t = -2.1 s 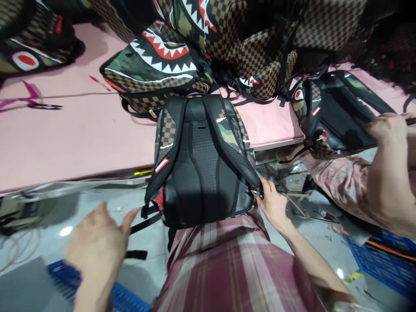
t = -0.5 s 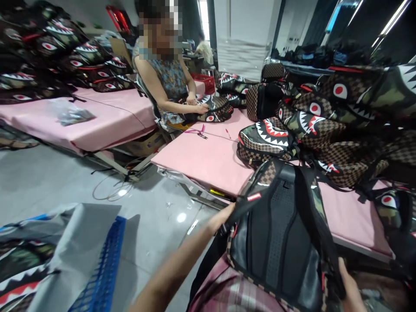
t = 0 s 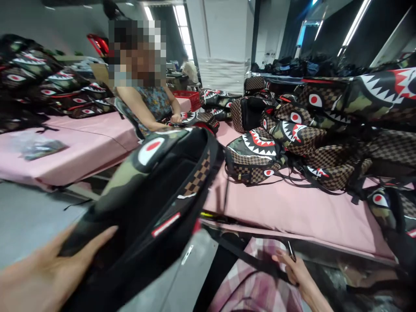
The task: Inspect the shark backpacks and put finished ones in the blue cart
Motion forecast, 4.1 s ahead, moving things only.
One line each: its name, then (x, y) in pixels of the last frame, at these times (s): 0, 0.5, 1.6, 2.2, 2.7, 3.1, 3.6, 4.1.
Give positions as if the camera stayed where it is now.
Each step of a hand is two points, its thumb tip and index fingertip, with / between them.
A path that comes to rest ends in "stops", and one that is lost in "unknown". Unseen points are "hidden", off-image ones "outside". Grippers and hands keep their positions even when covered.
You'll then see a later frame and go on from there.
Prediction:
checkered camo shark backpack: (217, 216) (170, 172) (196, 183) stops
checkered camo shark backpack: (255, 156) (255, 156) (245, 242) (255, 229) (256, 229) (258, 233) (262, 241) (262, 237)
small black thread snips: (291, 251) (296, 255) hidden (335, 249) (334, 249) (320, 229) (317, 276) (295, 240)
right hand: (280, 251)/(276, 252) (287, 250)/(287, 260) (301, 186)/(299, 184) (322, 246)/(314, 243) (323, 246)/(315, 243) (311, 230)/(306, 225) (309, 275)/(306, 276) (298, 236)/(291, 233)

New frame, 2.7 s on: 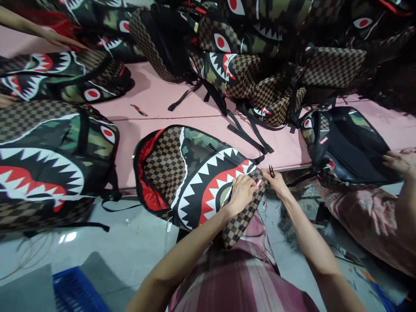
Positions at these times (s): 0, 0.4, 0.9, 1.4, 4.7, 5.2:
checkered camo shark backpack: (198, 182) (203, 185) (205, 189) (207, 184) (208, 197) (185, 191)
small black thread snips: (271, 172) (261, 161) (260, 194) (241, 176) hidden hidden
left hand: (258, 189)/(256, 192) (171, 191)/(175, 188) (158, 149)/(167, 152) (167, 145)/(176, 147) (177, 147)/(183, 145) (152, 226)/(161, 233)
right hand: (262, 173)/(259, 173) (253, 164)/(251, 162) (254, 196)/(253, 197) (244, 173)/(238, 173) (276, 162)/(270, 163) (237, 213)/(229, 193)

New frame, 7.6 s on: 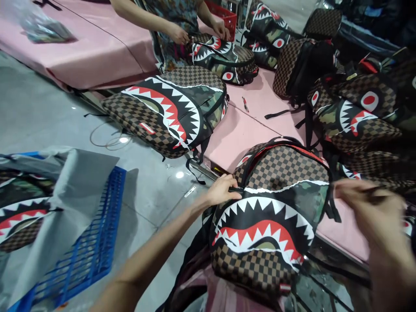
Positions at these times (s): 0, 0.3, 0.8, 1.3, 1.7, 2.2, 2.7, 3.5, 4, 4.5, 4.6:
checkered camo shark backpack: (270, 217) (272, 228) (283, 225) (281, 240) (286, 240) (280, 234) (282, 236) (280, 237) (281, 238) (264, 221) (260, 221)
small black thread snips: (291, 202) (287, 209) (333, 250) (379, 278) (397, 295) hidden hidden hidden hidden (323, 283) (320, 283)
left hand: (240, 197)/(236, 190) (257, 230)/(247, 221) (304, 289)/(295, 288) (293, 277)/(295, 284) (295, 281)/(293, 295) (284, 276)/(289, 281) (285, 278)/(292, 287) (286, 281)/(292, 286) (288, 278)/(293, 283) (283, 269)/(275, 258) (280, 263)/(271, 258)

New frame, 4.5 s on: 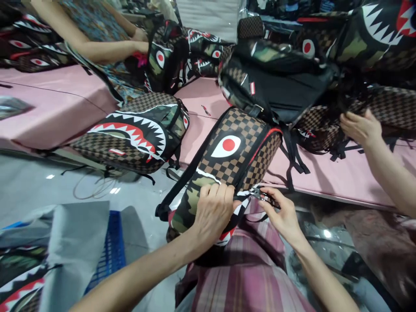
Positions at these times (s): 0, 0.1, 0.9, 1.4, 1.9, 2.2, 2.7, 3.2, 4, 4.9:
checkered camo shark backpack: (224, 180) (219, 181) (218, 178) (218, 181) (234, 194) (234, 194) (235, 193) (236, 194) (230, 193) (252, 189)
small black thread snips: (265, 198) (262, 197) (250, 196) (302, 180) (272, 179) (267, 178) (262, 177) (255, 181) hidden (308, 173)
left hand: (238, 201)/(230, 197) (234, 198)/(226, 197) (234, 197)/(226, 202) (237, 195)/(228, 202) (241, 183)/(241, 179) (232, 176)/(233, 182) (234, 180)/(237, 176) (229, 175)/(231, 183) (177, 188)/(170, 197) (226, 165)/(221, 158)
right hand: (261, 201)/(260, 191) (257, 201)/(256, 191) (249, 200)/(247, 192) (280, 186)/(272, 177) (264, 179)/(263, 171) (260, 182)/(259, 169) (258, 178)/(257, 173) (249, 180)/(247, 177) (281, 167)/(282, 163) (298, 172)/(296, 167)

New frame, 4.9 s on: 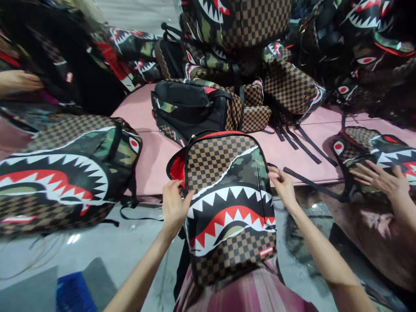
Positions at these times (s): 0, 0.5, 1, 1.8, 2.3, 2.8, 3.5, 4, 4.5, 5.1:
checkered camo shark backpack: (228, 208) (227, 211) (228, 193) (225, 205) (227, 207) (230, 217) (201, 234) (223, 222) (250, 210) (251, 207)
small black thread snips: (278, 176) (273, 229) (268, 150) (284, 188) (295, 215) (273, 221) (227, 233) (271, 218) (259, 230) (249, 241)
left hand: (191, 191)/(182, 184) (263, 263)/(270, 258) (233, 202)/(237, 191) (200, 257)/(213, 249) (198, 255)/(213, 257) (176, 181)/(170, 177) (193, 256)/(195, 256) (146, 143)/(146, 151) (204, 191)/(208, 189) (207, 197)/(212, 194)
right hand: (268, 177)/(267, 171) (277, 224)/(268, 224) (261, 151)/(257, 147) (279, 222)/(282, 232) (286, 221)/(288, 230) (266, 187)/(262, 192) (225, 234)/(219, 245) (259, 221)/(266, 225) (285, 193)/(283, 190) (242, 237)/(238, 243)

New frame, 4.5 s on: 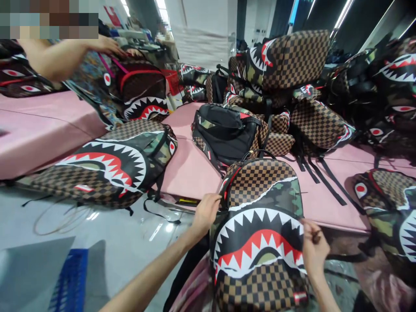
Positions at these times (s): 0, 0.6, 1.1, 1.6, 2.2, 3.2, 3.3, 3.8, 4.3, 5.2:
checkered camo shark backpack: (259, 236) (259, 234) (249, 239) (249, 239) (247, 233) (232, 235) (227, 247) (244, 295) (249, 276) (256, 242)
small black thread snips: (266, 261) (252, 271) (245, 284) (237, 298) (236, 296) (248, 292) (249, 291) (260, 286) (269, 294) outside
left hand: (220, 203)/(223, 202) (219, 209)/(225, 207) (206, 226)/(204, 230) (207, 229)/(203, 234) (210, 222)/(203, 225) (201, 200)/(197, 200) (218, 201)/(213, 199) (283, 202)/(272, 200) (268, 186)/(263, 181) (257, 251)/(252, 245)
right hand: (300, 228)/(297, 224) (246, 264)/(240, 270) (235, 292)/(217, 287) (240, 310)/(220, 288) (235, 294)/(220, 283) (236, 284)/(224, 278) (225, 269)/(211, 256) (268, 286)/(248, 277) (268, 292)/(249, 293) (258, 310)/(255, 311)

